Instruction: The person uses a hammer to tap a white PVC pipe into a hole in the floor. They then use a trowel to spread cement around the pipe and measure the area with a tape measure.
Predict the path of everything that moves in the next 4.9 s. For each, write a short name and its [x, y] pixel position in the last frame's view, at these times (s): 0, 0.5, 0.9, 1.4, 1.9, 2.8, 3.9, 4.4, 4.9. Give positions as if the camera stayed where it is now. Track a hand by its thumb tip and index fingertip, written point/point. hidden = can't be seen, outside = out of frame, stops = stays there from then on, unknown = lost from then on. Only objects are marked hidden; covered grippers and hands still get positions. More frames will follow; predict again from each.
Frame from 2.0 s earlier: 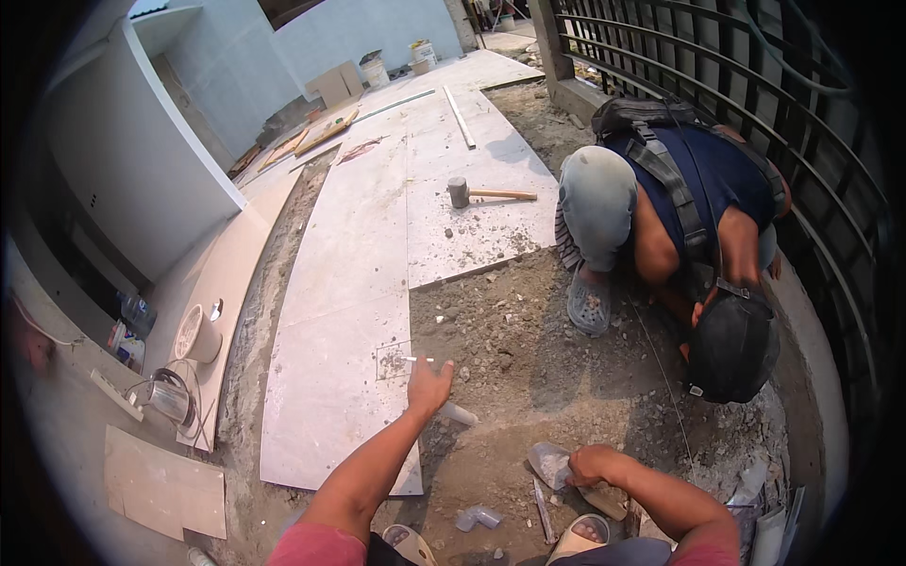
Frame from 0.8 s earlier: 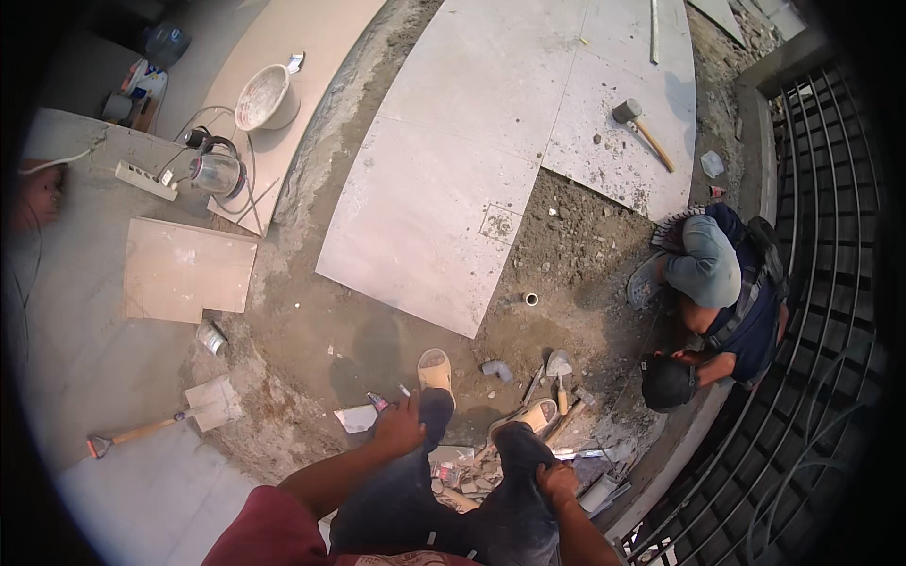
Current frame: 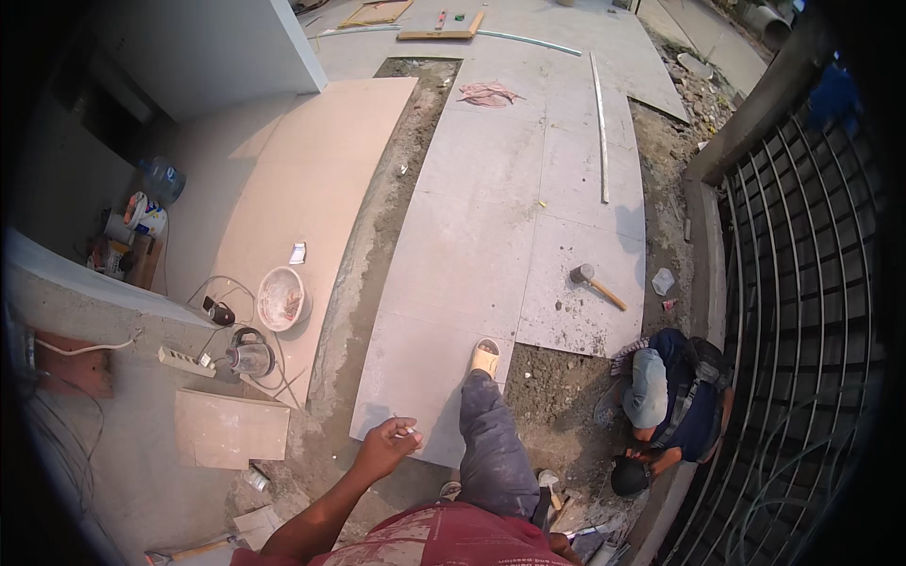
green tape measure with yellow blade: hidden [465, 16] [465, 16] [465, 16] [465, 16] [465, 16] [496, 13] outside outside
white cigarette: [412, 432] outside outside [578, 7] outside [519, 5] [508, 13] outside outside
left hand: [415, 434]/[412, 426] outside outside outside/[506, 12] outside [493, 5]/[487, 15] [529, 12]/[531, 21] outside [491, 1]/[498, 11]
right hand: [539, 535]/[541, 534] [591, 246]/[586, 252] [612, 288]/[609, 293] [613, 163]/[612, 169] [568, 20]/[569, 25] [530, 26]/[531, 27] [495, 19]/[500, 24] outside outside/[493, 2]

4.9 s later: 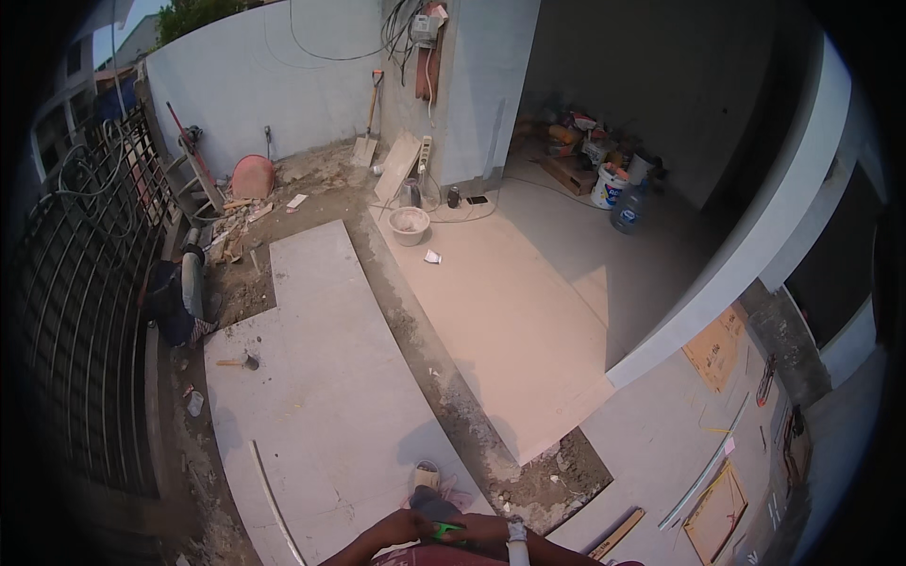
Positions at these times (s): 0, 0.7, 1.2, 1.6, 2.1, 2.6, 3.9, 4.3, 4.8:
green tape measure with yellow blade: [447, 532] [445, 343] [434, 267] [429, 229] [395, 184] hidden [284, 184] [276, 204] [279, 224]
white cigarette: [517, 545] [414, 354] [384, 275] [342, 164] [266, 85] [260, 84] hidden hidden hidden
left hand: [437, 525]/[427, 529] [201, 328]/[203, 331] [258, 258]/[262, 268] [299, 181]/[308, 190] [248, 89]/[262, 79] [261, 83]/[263, 83] [294, 199]/[291, 211] [312, 190]/[312, 204] [295, 207]/[293, 218]
right hand: [444, 533]/[435, 528] [433, 358]/[453, 364] [452, 284]/[463, 289] [425, 240]/[433, 244] [392, 193]/[398, 198] [361, 171]/[368, 174] [283, 195]/[286, 194] [274, 215]/[280, 213] [278, 234]/[283, 233]

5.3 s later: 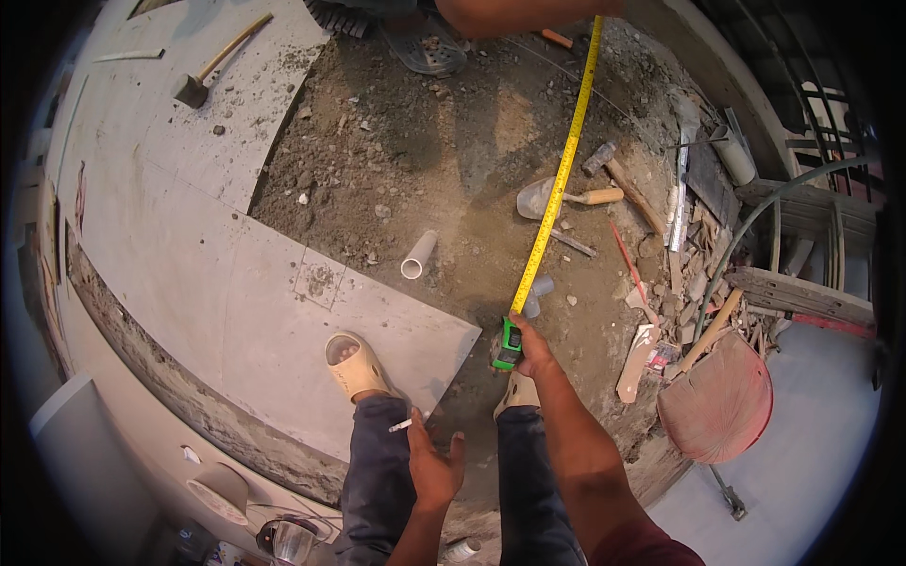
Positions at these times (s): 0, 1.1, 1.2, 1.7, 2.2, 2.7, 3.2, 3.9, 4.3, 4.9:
green tape measure with yellow blade: [507, 345] [482, 323] [480, 321] [465, 310] [469, 310] [469, 303] [498, 242] [503, 198] [504, 193] [521, 171]
white cigarette: [408, 422] [413, 410] [415, 411] [418, 410] [420, 411] [423, 412] [426, 413] [431, 414] [430, 415] [437, 418]
right hand: [512, 312]/[503, 325] [488, 286]/[480, 298] [487, 285]/[478, 297] [472, 274]/[462, 288] [475, 274]/[463, 287] [475, 266]/[463, 282] [501, 205]/[489, 221] [504, 165]/[491, 178] [506, 158]/[499, 168] [527, 144]/[514, 151]

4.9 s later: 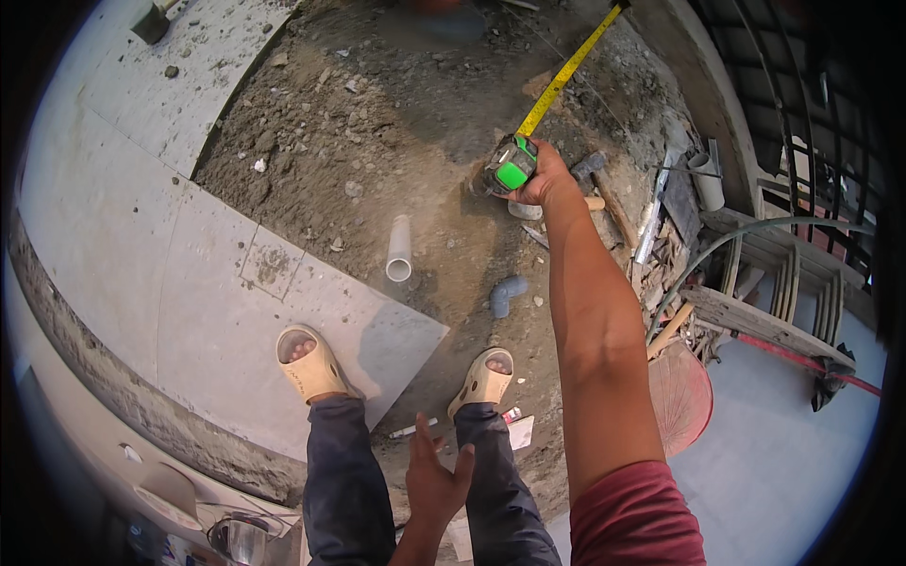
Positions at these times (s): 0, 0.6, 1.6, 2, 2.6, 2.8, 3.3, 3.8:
green tape measure with yellow blade: [512, 164] [490, 192] [382, 305] [379, 301] stops
white cigarette: [412, 427] [409, 426] [381, 423] stops
left hand: [471, 450]/[418, 418] [467, 449]/[415, 416] [439, 443]/[387, 411] stops
right hand: [525, 137]/[510, 143] [502, 160]/[492, 170] [399, 272]/[390, 284] [396, 267]/[386, 275] stops

